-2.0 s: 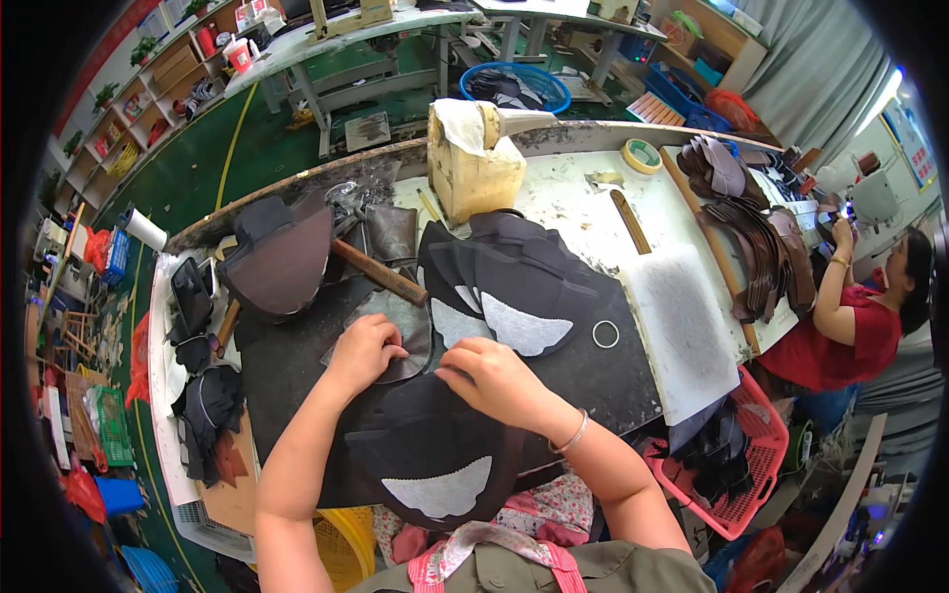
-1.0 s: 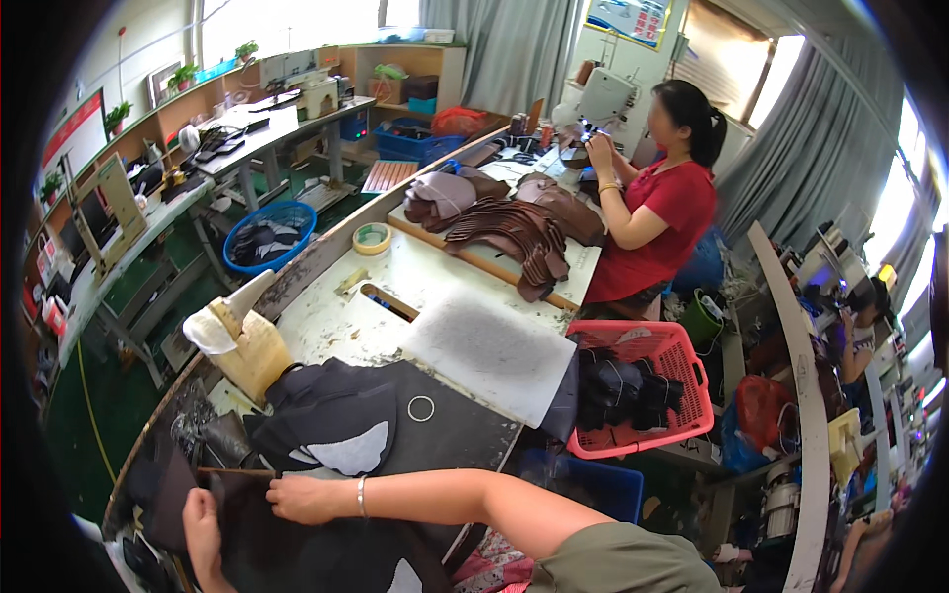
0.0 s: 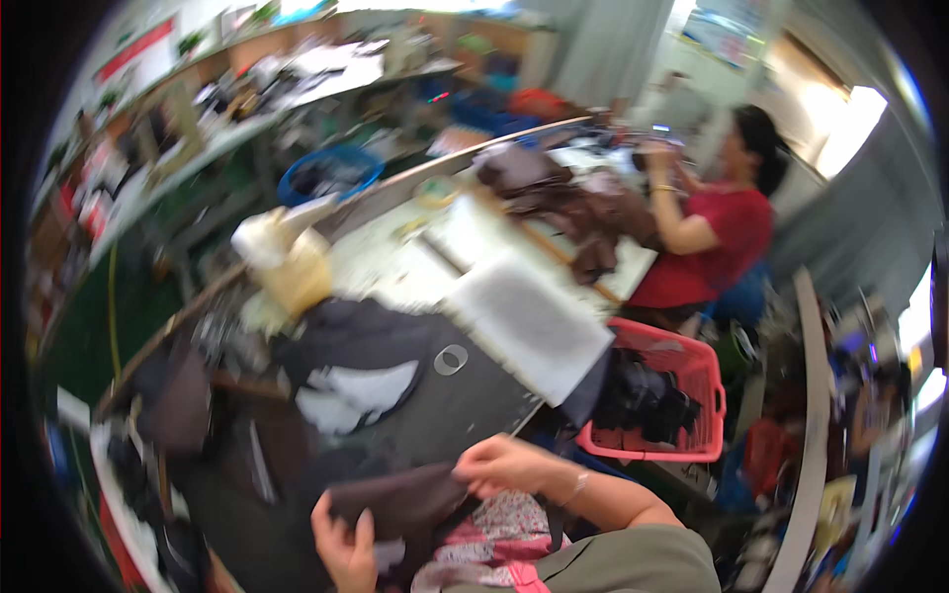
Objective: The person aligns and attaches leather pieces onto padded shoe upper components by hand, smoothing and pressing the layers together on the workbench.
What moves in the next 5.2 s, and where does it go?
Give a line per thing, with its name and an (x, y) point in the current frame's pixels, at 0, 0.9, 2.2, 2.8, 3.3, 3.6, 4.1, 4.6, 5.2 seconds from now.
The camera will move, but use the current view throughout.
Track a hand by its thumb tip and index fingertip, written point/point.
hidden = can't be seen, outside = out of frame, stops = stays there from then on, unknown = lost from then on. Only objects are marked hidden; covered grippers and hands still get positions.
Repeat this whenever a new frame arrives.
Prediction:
brown leather piece: (408, 501) (483, 464) hidden (529, 405) (434, 489) (409, 544) (414, 512) (391, 534) (384, 532)
brown leather piece: hidden (243, 453) (260, 435) stops
left hand: (364, 516)/(339, 492) (277, 482)/(243, 472) (323, 436)/(294, 409) (418, 557)/(389, 530) (426, 523)/(404, 509) (401, 523)/(389, 511) (364, 495)/(360, 485) (358, 492)/(362, 495) (319, 500)/(304, 499)
right hand: (457, 467)/(458, 477) (527, 424)/(521, 432) (301, 399)/(303, 392) (558, 348)/(562, 357) (411, 512)/(427, 516) (391, 523)/(412, 519) (377, 559)/(412, 554) (423, 555)/(447, 552) (550, 502)/(577, 499)

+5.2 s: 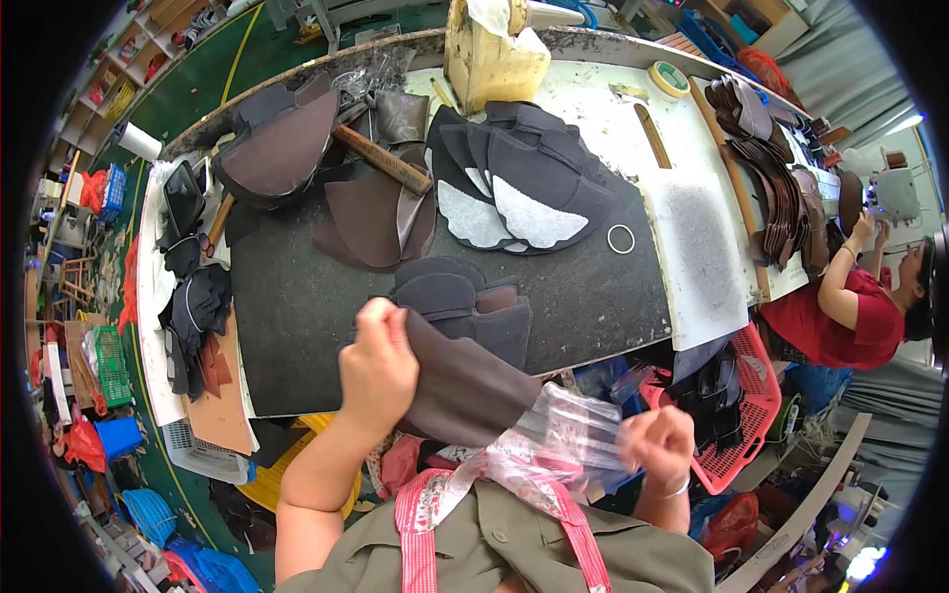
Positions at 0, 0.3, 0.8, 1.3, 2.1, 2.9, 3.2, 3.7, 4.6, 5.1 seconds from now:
brown leather piece: (463, 385) (444, 404) (478, 415) (437, 380) (446, 387) (446, 384) (448, 371) (453, 366) (441, 366) (480, 377)
stack of black padded shoe uppers: (463, 319) (463, 319) (463, 319) (463, 319) (463, 319) (463, 319) (463, 319) (463, 319) (440, 339) (473, 339)
clear plastic backing film: (566, 434) (599, 400) hidden hidden hidden hidden hidden hidden hidden hidden
left hand: (402, 312)/(387, 305) (394, 339)/(390, 336) (476, 452)/(459, 349) (382, 377)/(371, 368) (388, 376)/(369, 352) (391, 348)/(381, 343) (390, 344)/(379, 343) (433, 399)/(397, 363) (397, 372)/(351, 336) (431, 371)/(430, 348)
right hand: (634, 442)/(655, 454) (623, 407)/(622, 394) (493, 434)/(485, 414) (519, 359)/(524, 344) (526, 365)/(533, 361) (523, 339)/(533, 338) (521, 335)/(533, 338) (550, 313)/(563, 301) (499, 341)/(538, 298) (523, 366)/(566, 301)

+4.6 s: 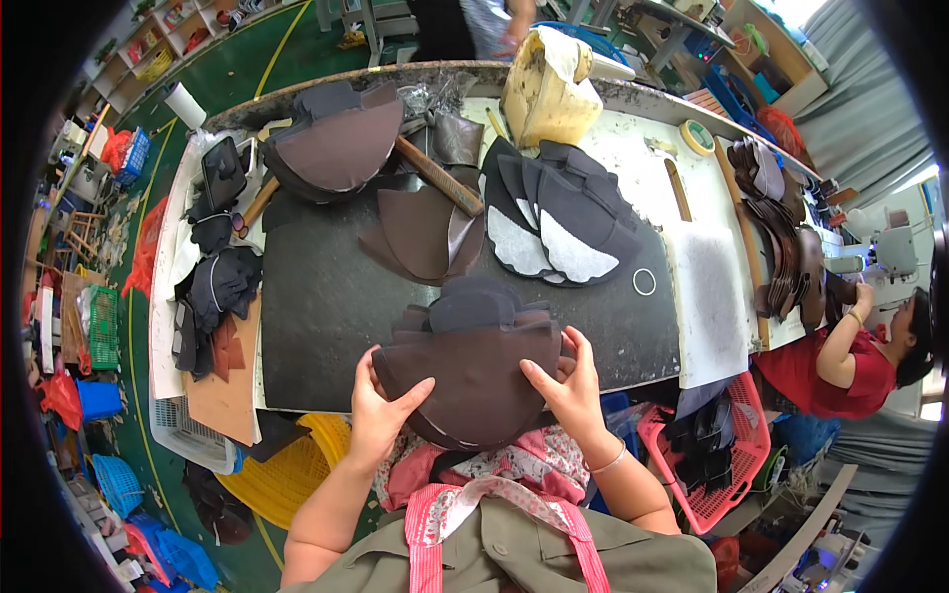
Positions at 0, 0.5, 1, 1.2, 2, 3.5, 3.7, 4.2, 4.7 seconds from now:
brown leather piece: (469, 382) (510, 394) (667, 171) (650, 169) (658, 168) stops
stack of black padded shoe uppers: (470, 356) (505, 359) (665, 184) (648, 179) (656, 175) stops
black padded shoe upper with white patch: (584, 222) (584, 222) (590, 230) (579, 228) (513, 345) stops
brown leather piece: hidden hidden hidden hidden hidden (418, 237) (428, 240) (528, 326) (578, 432)
left hand: (425, 383)/(379, 343) (464, 385)/(463, 363) (559, 287)/(578, 251) (556, 288)/(568, 260) (461, 271)/(440, 234) (426, 279)/(428, 293) (399, 243)/(392, 258) (518, 322)/(534, 284) (580, 408)/(598, 371)
right hand: (526, 363)/(563, 328) (550, 388)/(591, 333) (694, 185)/(692, 185) (682, 188)/(710, 213) (495, 377)/(503, 358) (446, 235)/(460, 222) (453, 233)/(457, 231) (540, 326)/(538, 332) (599, 390)/(594, 391)

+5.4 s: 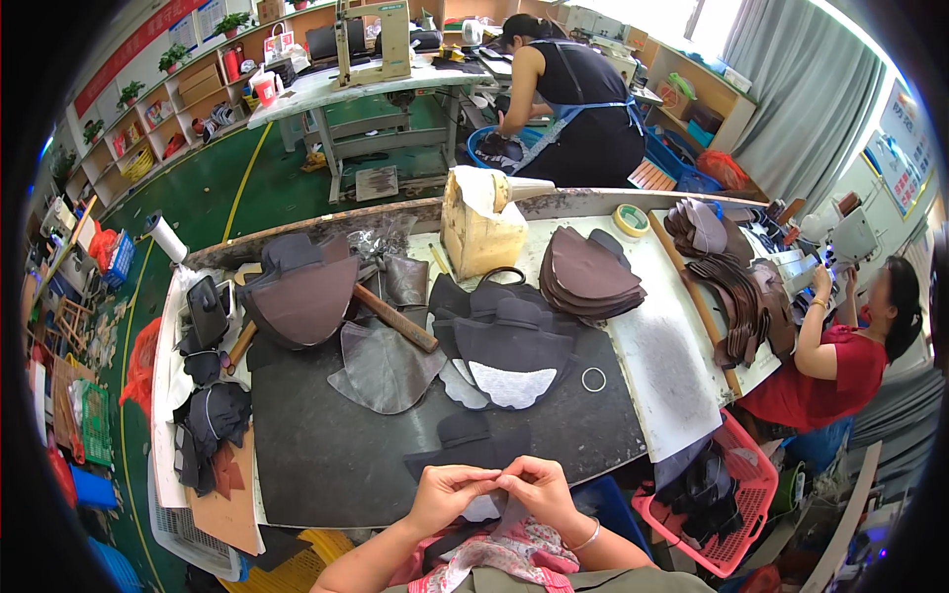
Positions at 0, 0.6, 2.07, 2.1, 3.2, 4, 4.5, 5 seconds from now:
brown leather piece: (504, 511) (467, 509) (496, 485) (492, 483) (472, 482) (477, 478) stops
left hand: (490, 484)/(494, 473) (459, 446)/(451, 443) (456, 499)/(448, 492) (449, 489)/(440, 483) (425, 467)/(424, 467) (428, 469)/(418, 464) (481, 529)/(478, 500) (479, 528)/(476, 506)
right hand: (493, 481)/(498, 486) (512, 561)/(526, 557) (534, 466)/(525, 458) (539, 458)/(531, 452) (524, 465)/(526, 456) (528, 452)/(532, 446) (533, 446)/(540, 436) (531, 513)/(521, 502)

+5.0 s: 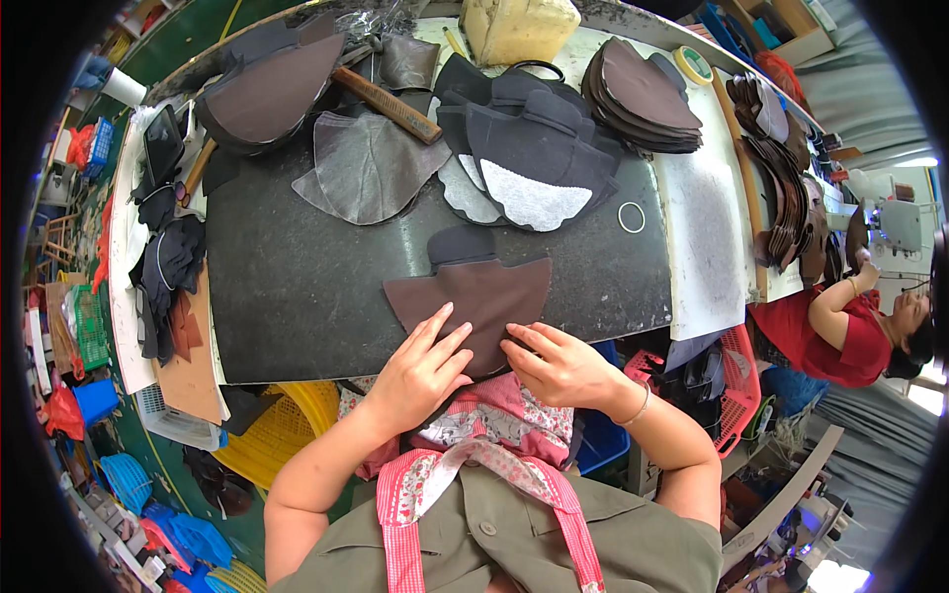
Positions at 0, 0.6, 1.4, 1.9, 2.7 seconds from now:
left hand: (465, 384)/(465, 355) (462, 370)/(462, 352) (429, 320)/(408, 284) (412, 304)/(397, 308) (456, 350)/(454, 295)
right hand: (528, 372)/(519, 356) (526, 352)/(523, 341) (461, 306)/(462, 288) (452, 292)/(461, 284) (526, 231)/(545, 197)

